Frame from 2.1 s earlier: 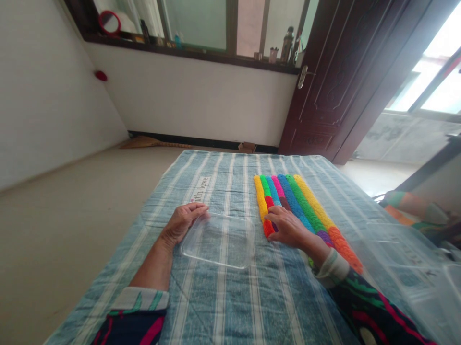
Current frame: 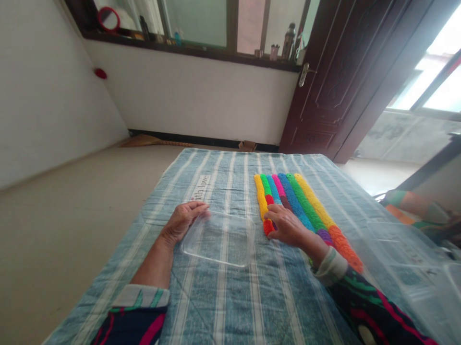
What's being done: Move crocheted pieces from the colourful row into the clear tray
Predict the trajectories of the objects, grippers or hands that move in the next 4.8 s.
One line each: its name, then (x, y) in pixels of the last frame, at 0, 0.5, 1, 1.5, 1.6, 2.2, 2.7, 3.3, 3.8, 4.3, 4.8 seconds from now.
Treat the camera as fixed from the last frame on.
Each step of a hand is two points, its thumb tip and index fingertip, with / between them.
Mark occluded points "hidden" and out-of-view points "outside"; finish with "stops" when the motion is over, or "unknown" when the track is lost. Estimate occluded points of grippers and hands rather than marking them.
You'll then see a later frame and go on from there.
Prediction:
orange crocheted pieces: (268, 227) (268, 228) (267, 229) (266, 229) (266, 229) (266, 222) (209, 252) (203, 258) (202, 257) (203, 256) (257, 222)
left hand: (208, 207)/(209, 207) (209, 207)/(209, 207) (209, 207)/(209, 207) (209, 207)/(209, 208) (208, 208)/(208, 208) (208, 208)/(209, 209) (208, 211)/(210, 214) (210, 212)/(211, 214) (209, 210)/(210, 212) (209, 210)/(210, 211) (217, 197)/(216, 195)
right hand: (268, 235)/(266, 223) (268, 233)/(267, 226) (267, 231)/(267, 229) (269, 231)/(267, 230) (269, 230)/(266, 230) (267, 226)/(263, 224) (212, 254)/(204, 259) (203, 261)/(194, 269) (201, 259)/(194, 267) (204, 257)/(195, 263) (259, 228)/(252, 218)

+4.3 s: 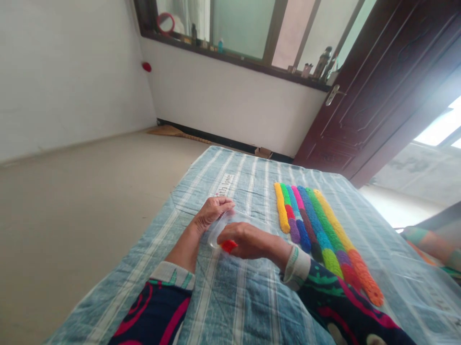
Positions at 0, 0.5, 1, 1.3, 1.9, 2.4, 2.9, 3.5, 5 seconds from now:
orange crocheted pieces: (229, 246) (286, 225) (297, 227) (300, 226) (300, 222) (305, 220) (303, 219) (301, 219) (296, 228)
yellow crocheted piece: hidden (286, 218) (300, 221) (302, 219) hidden hidden hidden (304, 212) (300, 218)
left hand: (237, 205)/(235, 206) (253, 194)/(249, 192) (311, 225)/(304, 225) (309, 222)/(306, 222) (309, 218)/(309, 222) (314, 214)/(312, 218) (313, 213)/(310, 218) (305, 212)/(305, 217) (301, 218)/(299, 227)
right hand: (229, 248)/(222, 251) (286, 232)/(282, 220) (294, 230)/(292, 219) (296, 227)/(294, 215) (297, 225)/(294, 213) (302, 222)/(300, 210) (301, 222)/(301, 213) (299, 222)/(301, 217) (296, 231)/(300, 231)

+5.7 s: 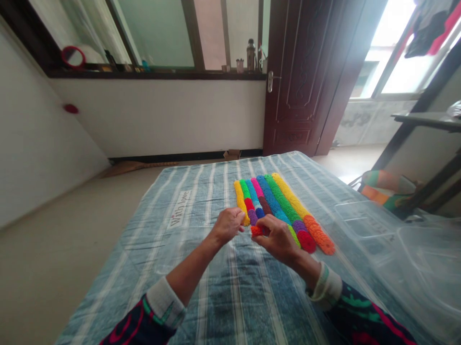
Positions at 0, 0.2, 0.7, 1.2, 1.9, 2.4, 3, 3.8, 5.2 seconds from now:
orange crocheted pieces: (256, 232) (259, 236) (258, 240) (257, 241) (257, 243) (234, 245) (187, 278) (177, 280) (175, 278)
clear plastic tray: (192, 261) (192, 261) (192, 261) (192, 261) (192, 261) (192, 261) (194, 270) (191, 272) (193, 263)
left hand: (245, 215)/(246, 224) (245, 217)/(243, 226) (248, 222)/(247, 229) (248, 223)/(251, 226) (240, 213)/(240, 214) (172, 239)/(172, 237) (174, 247)/(183, 238) (173, 247)/(183, 238) (173, 245)/(178, 237)
right hand: (257, 234)/(257, 233) (261, 237)/(260, 237) (259, 241)/(260, 240) (260, 242)/(259, 243) (259, 245)/(259, 245) (233, 250)/(233, 247) (187, 280)/(183, 283) (178, 282)/(175, 284) (209, 279)/(209, 290)

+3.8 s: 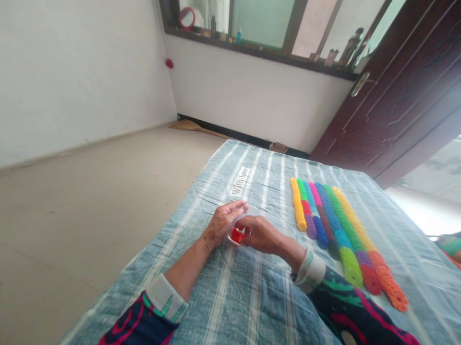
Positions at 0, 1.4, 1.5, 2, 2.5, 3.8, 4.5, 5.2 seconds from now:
right hand: (238, 238)/(236, 238) (288, 253)/(285, 263) (299, 258)/(295, 266) (299, 259)/(296, 262) stops

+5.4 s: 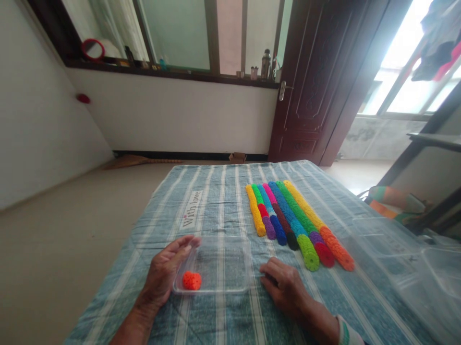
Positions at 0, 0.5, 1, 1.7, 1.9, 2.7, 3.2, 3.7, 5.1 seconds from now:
right hand: (266, 276)/(262, 281) (266, 278)/(263, 281) (276, 255)/(271, 256) (272, 241)/(265, 218) (272, 241)/(264, 217) (272, 241)/(264, 218) (273, 240)/(264, 219) (273, 239)/(266, 222) (270, 236)/(270, 223)

